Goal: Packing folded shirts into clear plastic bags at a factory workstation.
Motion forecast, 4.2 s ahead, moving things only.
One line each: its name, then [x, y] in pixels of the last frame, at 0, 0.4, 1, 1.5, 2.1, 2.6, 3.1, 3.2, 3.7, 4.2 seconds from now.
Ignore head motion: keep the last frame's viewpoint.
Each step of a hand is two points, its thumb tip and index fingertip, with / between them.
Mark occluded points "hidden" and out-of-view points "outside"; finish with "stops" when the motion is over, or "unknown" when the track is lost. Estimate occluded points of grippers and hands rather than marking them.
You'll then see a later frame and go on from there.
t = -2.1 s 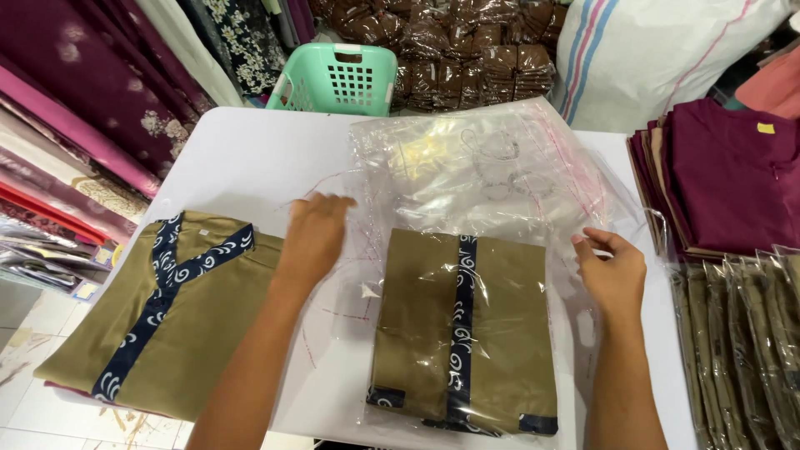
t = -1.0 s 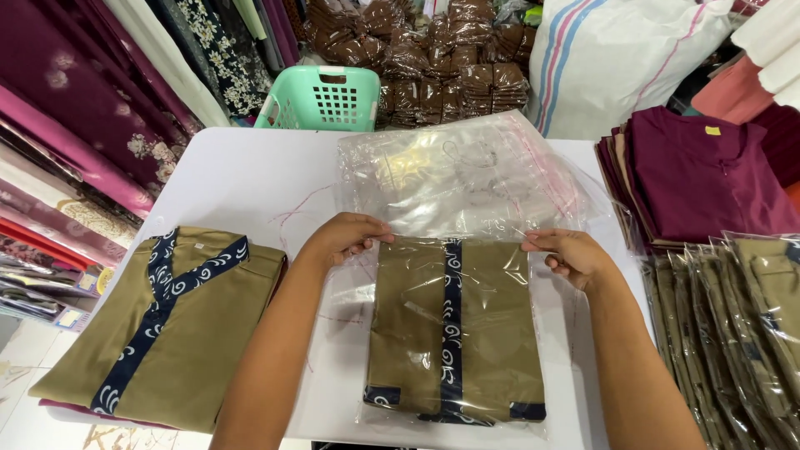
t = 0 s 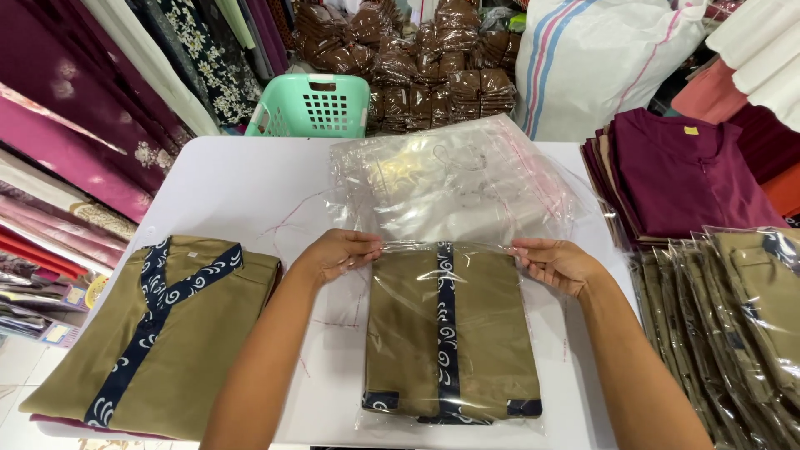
olive shirt packed in clear plastic: [450, 331] [449, 337] [448, 337] [445, 336] [444, 337] [447, 327] [455, 280] [446, 314] [442, 328] [438, 327]
left hand: [377, 244]/[378, 240] [376, 260]/[375, 249] [370, 259]/[367, 252] [441, 307]/[426, 262] [371, 291]/[360, 283] [381, 305]/[365, 281] [359, 269]/[360, 269] [357, 312]/[367, 316] [438, 337]/[425, 292] [421, 325]/[414, 299]
right hand: [520, 253]/[515, 240] [518, 262]/[517, 248] [506, 262]/[507, 248] [447, 295]/[444, 261] [500, 301]/[521, 280] [501, 303]/[510, 296] [527, 273]/[533, 272] [522, 320]/[518, 315] [452, 337]/[450, 294] [462, 332]/[470, 290]

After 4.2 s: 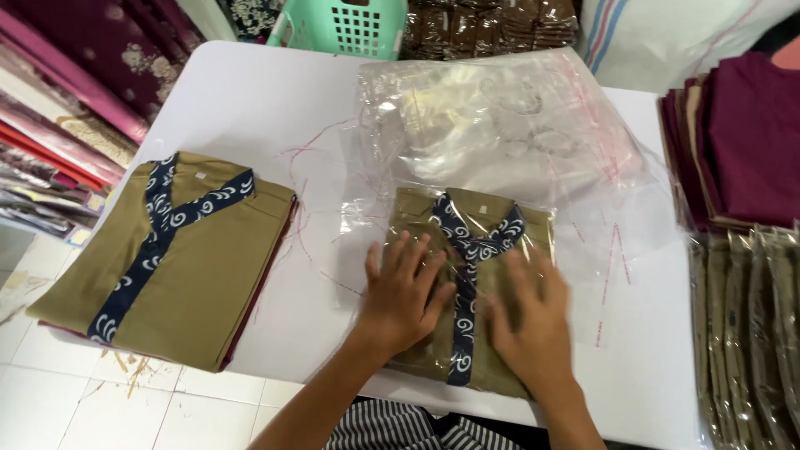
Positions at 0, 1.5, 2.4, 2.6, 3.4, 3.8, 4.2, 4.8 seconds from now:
olive shirt packed in clear plastic: [465, 290] [392, 204] [271, 112] [259, 102] [252, 103] stops
folded olive shirt with navy trim: [169, 256] [169, 256] [169, 256] [169, 256] [179, 250] [169, 250] [105, 262] [111, 287]
left hand: [446, 284]/[440, 255] [299, 210]/[275, 163] [214, 108]/[203, 93] [236, 85]/[212, 68] [139, 185]/[129, 187] [122, 250]/[96, 251] [78, 265]/[75, 284] [79, 297]/[50, 299]
right hand: [492, 299]/[508, 254] [477, 176]/[485, 146] [313, 112]/[338, 90] [284, 103]/[293, 71] [257, 190]/[249, 184] [168, 347]/[159, 296] [162, 308]/[163, 291] [251, 250]/[209, 250]

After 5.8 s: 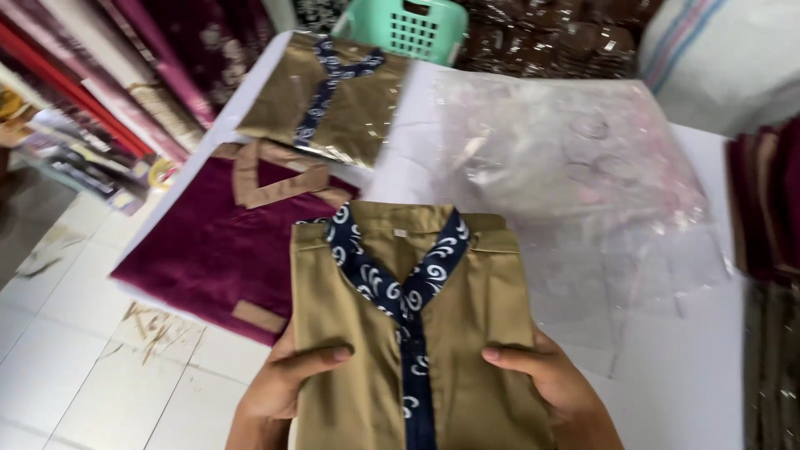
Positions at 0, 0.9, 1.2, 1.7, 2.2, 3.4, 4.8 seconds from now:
folded olive shirt with navy trim: [410, 331] [572, 299] [608, 304] [668, 349] [592, 348] [594, 359] [594, 359]
clear plastic bag: hidden hidden [488, 211] [509, 227] [515, 221] [555, 274] [590, 312]
left hand: [345, 353]/[346, 306] [473, 220]/[460, 192] [510, 209]/[501, 175] [554, 246]/[557, 187] [544, 231]/[548, 199] [470, 317]/[480, 298] [640, 291]/[642, 256]
right hand: [484, 354]/[481, 318] [632, 323]/[643, 276] [666, 330]/[669, 290] [724, 373]/[725, 332] [653, 383]/[666, 338] [656, 247]/[641, 236] [649, 277]/[635, 272]

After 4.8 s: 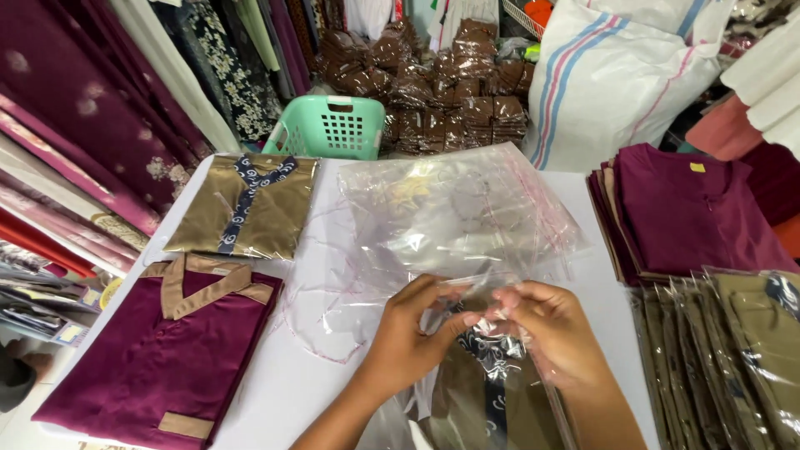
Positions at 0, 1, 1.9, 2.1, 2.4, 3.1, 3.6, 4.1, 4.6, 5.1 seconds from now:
clear plastic bag: [456, 344] [449, 273] [422, 271] [425, 261] [430, 256] [406, 292] [404, 277] [415, 304] stops
left hand: [473, 318]/[471, 289] [418, 310]/[417, 319] [430, 333]/[418, 283] [440, 313]/[400, 273] [427, 299]/[440, 281] [441, 266]/[429, 248] [374, 223]/[368, 205] [412, 229]/[427, 219] [410, 207]/[441, 203] [395, 196]/[418, 194]
right hand: [504, 304]/[497, 302] [524, 242]/[508, 241] [441, 325]/[432, 302] [465, 339]/[459, 305] [485, 349]/[444, 337] [481, 363]/[445, 330] [436, 371]/[423, 359] [421, 390]/[413, 375] [423, 430]/[411, 386] [412, 409]/[413, 393]

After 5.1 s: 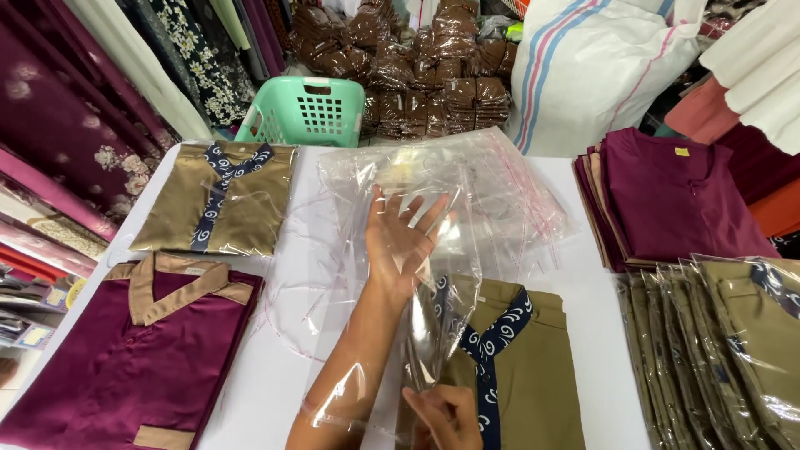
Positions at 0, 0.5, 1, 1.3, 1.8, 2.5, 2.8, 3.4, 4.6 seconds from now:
folded olive shirt with navy trim: [490, 373] [490, 373] [490, 373] [490, 373] [490, 373] [490, 373] [490, 373] [490, 377] [481, 388]
clear plastic bag: [394, 300] [389, 285] [419, 282] [427, 281] [433, 296] [387, 259] [387, 228] [456, 206] [456, 206]
left hand: [376, 189]/[401, 185] [377, 198]/[419, 174] [475, 230]/[403, 178] [463, 221]/[393, 172] [457, 312]/[434, 266] [418, 296]/[398, 261] [427, 352]/[405, 341] [440, 350]/[419, 324] [434, 348]/[441, 327]
right hand: [401, 413]/[401, 397] [428, 398]/[426, 398] [443, 405]/[433, 400] [453, 411]/[439, 406] [481, 396]/[458, 389] [455, 277]/[449, 272] [422, 295]/[437, 245] [542, 383]/[562, 357] [522, 403]/[529, 344]

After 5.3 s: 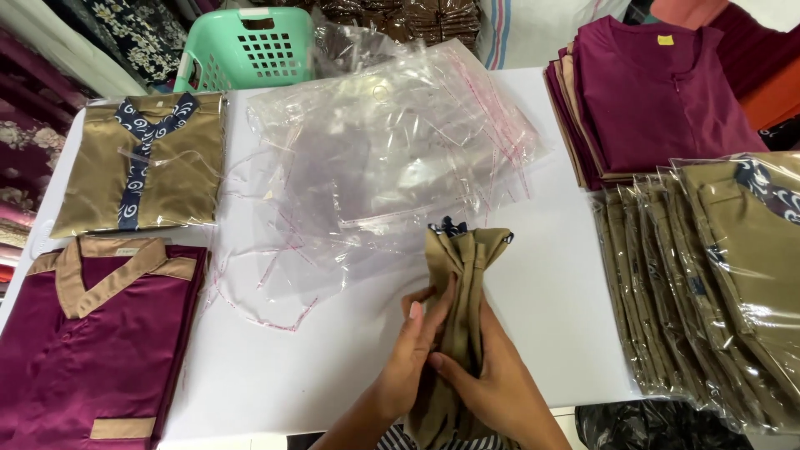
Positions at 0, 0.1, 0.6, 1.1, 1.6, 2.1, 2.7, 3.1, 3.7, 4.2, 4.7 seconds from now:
folded olive shirt with navy trim: [456, 331] [463, 333] [454, 337] [461, 327] [468, 346] [487, 343] [499, 326] [526, 317] [470, 319] [455, 307] [455, 298]
clear plastic bag: [375, 144] [375, 144] [375, 144] [375, 144] [375, 144] [375, 144] [375, 144] [395, 144] [362, 167] [338, 178] [354, 174]
left hand: [419, 306]/[462, 278] [428, 309]/[467, 284] [446, 304]/[439, 271] [447, 290]/[438, 262] [420, 337]/[392, 212] [416, 313]/[435, 309] [400, 293]/[411, 241] [369, 217]/[366, 213] [358, 227]/[354, 223] [353, 234]/[359, 225] [392, 271]/[396, 253]
right hand: [437, 352]/[453, 277] [455, 351]/[462, 281] [468, 372]/[463, 308] [455, 354]/[459, 307] [487, 381]/[453, 313] [484, 365]/[458, 303] [507, 360]/[487, 300] [565, 360]/[526, 288] [497, 347]/[476, 291] [484, 336]/[456, 281] [480, 330]/[467, 269]

